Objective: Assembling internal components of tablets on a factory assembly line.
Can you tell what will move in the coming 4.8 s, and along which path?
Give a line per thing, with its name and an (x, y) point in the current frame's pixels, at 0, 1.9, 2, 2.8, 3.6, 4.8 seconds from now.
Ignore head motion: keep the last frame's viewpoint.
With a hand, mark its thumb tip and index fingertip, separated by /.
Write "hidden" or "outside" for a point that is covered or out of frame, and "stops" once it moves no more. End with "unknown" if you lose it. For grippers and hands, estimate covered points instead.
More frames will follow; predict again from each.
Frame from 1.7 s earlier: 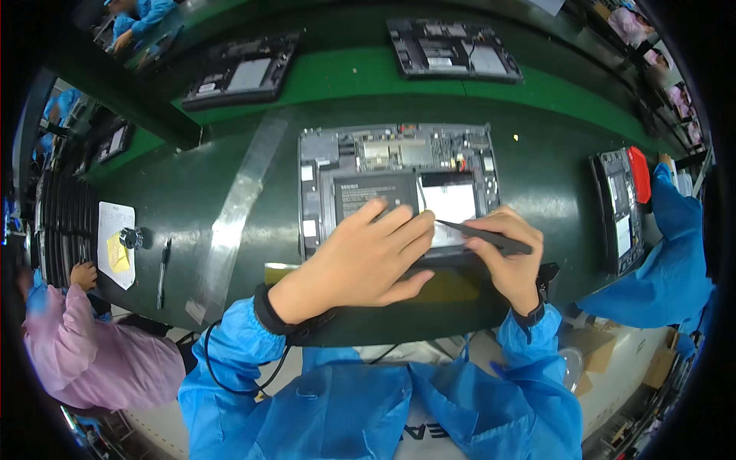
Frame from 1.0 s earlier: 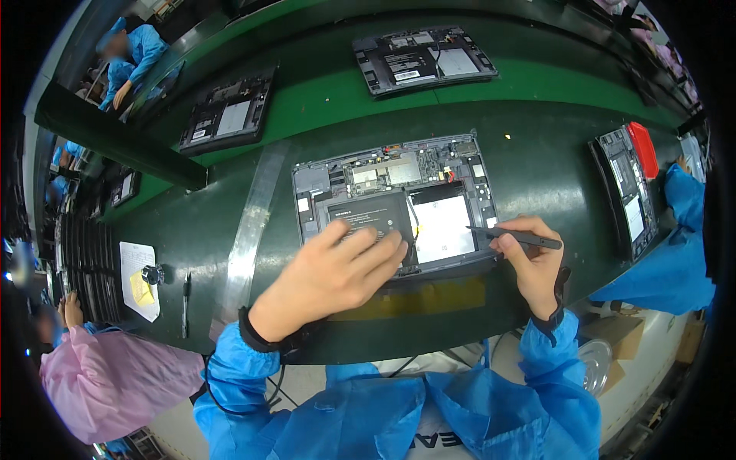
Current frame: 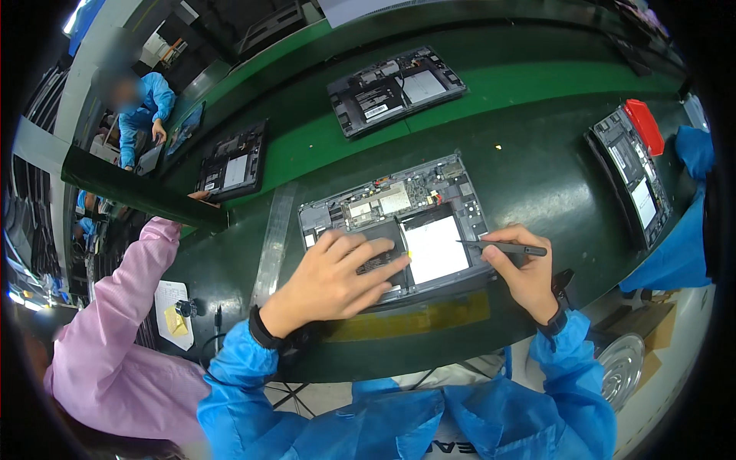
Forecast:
black tweezers: (506, 247) (508, 190) (505, 182) (630, 291) (604, 267) (465, 213)
open tablet with exposed batteries: (396, 91) (396, 91) (396, 91) (535, 146) (561, 184) (561, 184)
left hand: (380, 285)/(405, 258) (325, 184)/(328, 162) (306, 163)/(306, 144) (449, 94)/(453, 108) (394, 249)/(404, 237) (384, 279)/(404, 244)
right hand: (483, 250)/(485, 238) (492, 190)/(484, 182) (489, 181)/(481, 175) (637, 293)/(628, 284) (604, 257)/(596, 248) (474, 224)/(474, 210)

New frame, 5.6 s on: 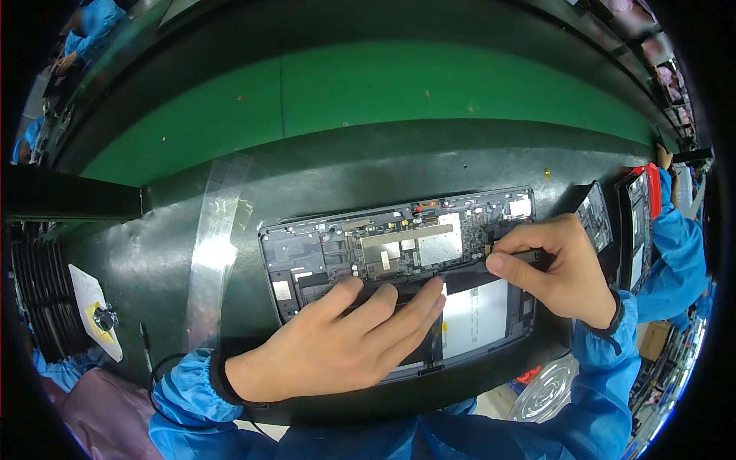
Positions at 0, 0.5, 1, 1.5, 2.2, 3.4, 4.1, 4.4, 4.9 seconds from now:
black tweezers: (489, 263) (483, 265) (493, 257) (541, 315) hidden (507, 352) (552, 387) (615, 180) (505, 142)
left hand: (387, 333)/(424, 301) (386, 332)/(420, 304) (390, 331)/(426, 299) (383, 323)/(431, 300) (375, 317)/(428, 293) (450, 394)/(458, 360) (446, 399)/(461, 366) (471, 336)/(478, 278) (464, 299)/(491, 260)
right hand: (488, 263)/(495, 260) (485, 263)/(489, 261) (495, 261)/(501, 250) (523, 328)/(534, 301) (445, 361)/(443, 317) (484, 351)/(492, 344) (520, 385)/(547, 360) (601, 196)/(606, 148) (500, 167)/(509, 112)

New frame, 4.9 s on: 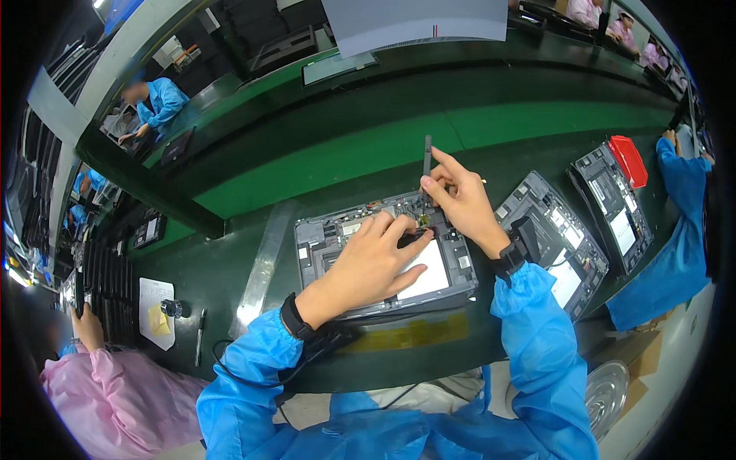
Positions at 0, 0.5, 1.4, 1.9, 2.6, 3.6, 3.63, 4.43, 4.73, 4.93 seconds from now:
black tweezers: (427, 167) (435, 166) (476, 171) (444, 224) (420, 240) (421, 247) (421, 248) (420, 243) (442, 243) (439, 238)
open tablet with exposed batteries: (385, 255) (385, 255) (359, 130) (341, 138) stops
left hand: (419, 269)/(428, 237) (415, 266)/(425, 229) (304, 131)/(306, 122) (377, 280)/(389, 260) (383, 298)/(393, 270) (381, 298)/(395, 273) (381, 298)/(395, 272) (384, 293)/(397, 267) stops
right hand: (424, 181)/(429, 149) (428, 177)/(436, 154) (474, 167)/(479, 163) (439, 219)/(449, 211) (428, 246)/(426, 231) (426, 256)/(420, 240) (426, 256)/(420, 239) (422, 250)/(421, 237) (437, 243)/(448, 237) (422, 239)/(435, 238)

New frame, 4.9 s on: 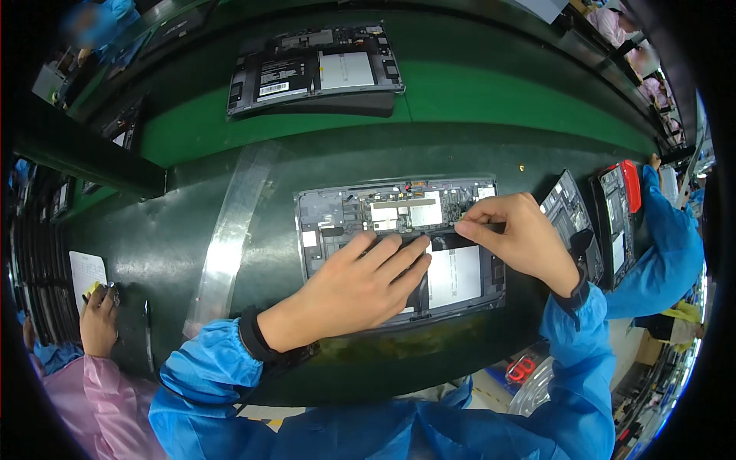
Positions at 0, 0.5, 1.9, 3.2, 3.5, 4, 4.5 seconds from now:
black tweezers: (477, 229) (474, 225) (467, 205) hidden (480, 402) (493, 338) (532, 326)
left hand: (400, 287)/(422, 257) (402, 291)/(423, 259) (403, 284)/(422, 252) (414, 324)/(436, 303) (428, 384)/(426, 382) (418, 375)/(435, 339) (410, 370)/(432, 345)
right hand: (460, 227)/(468, 225) (452, 224)/(461, 225) (456, 215)/(469, 196) (459, 308)/(448, 272) (451, 399)/(463, 384) (464, 333)/(471, 323) (504, 324)/(516, 310)

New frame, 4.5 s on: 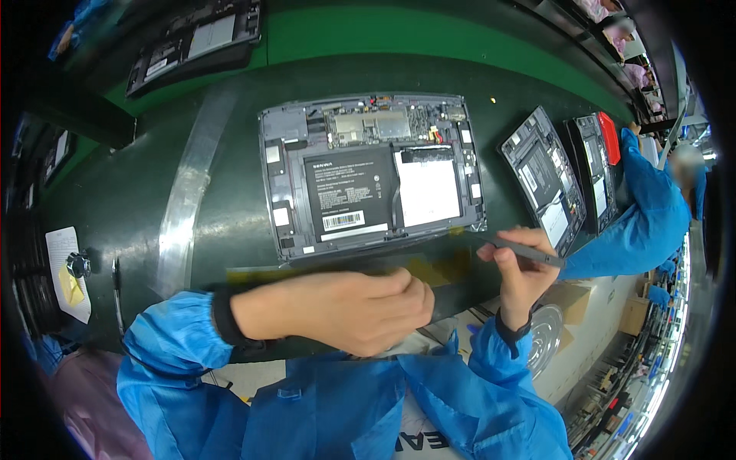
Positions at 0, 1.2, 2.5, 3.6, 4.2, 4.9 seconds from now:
black tweezers: (520, 250) (491, 262) (452, 83) (479, 79) (449, 188) (558, 263)
open tablet with exposed batteries: (370, 176) (370, 176) (370, 176) (370, 176) (357, 150) (376, 5)
left hand: (390, 311)/(411, 278) (379, 307)/(398, 278) (412, 200)/(438, 155) (306, 201)/(316, 136) (253, 186)/(236, 161) outside
right hand: (488, 249)/(499, 234) (463, 264)/(465, 256) (449, 91)/(460, 63) (464, 88)/(478, 67) (442, 194)/(454, 177) (557, 257)/(559, 252)

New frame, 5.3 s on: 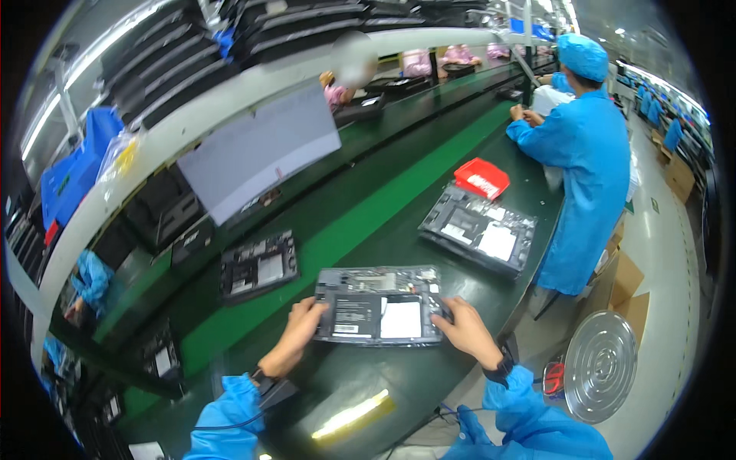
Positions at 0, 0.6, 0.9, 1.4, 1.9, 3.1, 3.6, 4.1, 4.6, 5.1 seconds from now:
black tweezers: (444, 310) (364, 293) (341, 320) (327, 355) (331, 345) (328, 348) (328, 349) (327, 348) (339, 337) (336, 340)
open tablet with exposed batteries: (378, 306) (308, 368) stops
left hand: (324, 306)/(323, 302) (290, 403)/(285, 385) (328, 393)/(321, 378) (333, 389)/(318, 371) (334, 391)/(322, 369) stops
right hand: (434, 319)/(442, 301) (344, 303)/(343, 299) (330, 321)/(333, 325) (334, 361)/(317, 346) (339, 347)/(329, 334) (335, 353)/(324, 344) (336, 351)/(325, 344) (335, 351)/(325, 343) (332, 343)/(337, 337) (330, 344)/(339, 339)

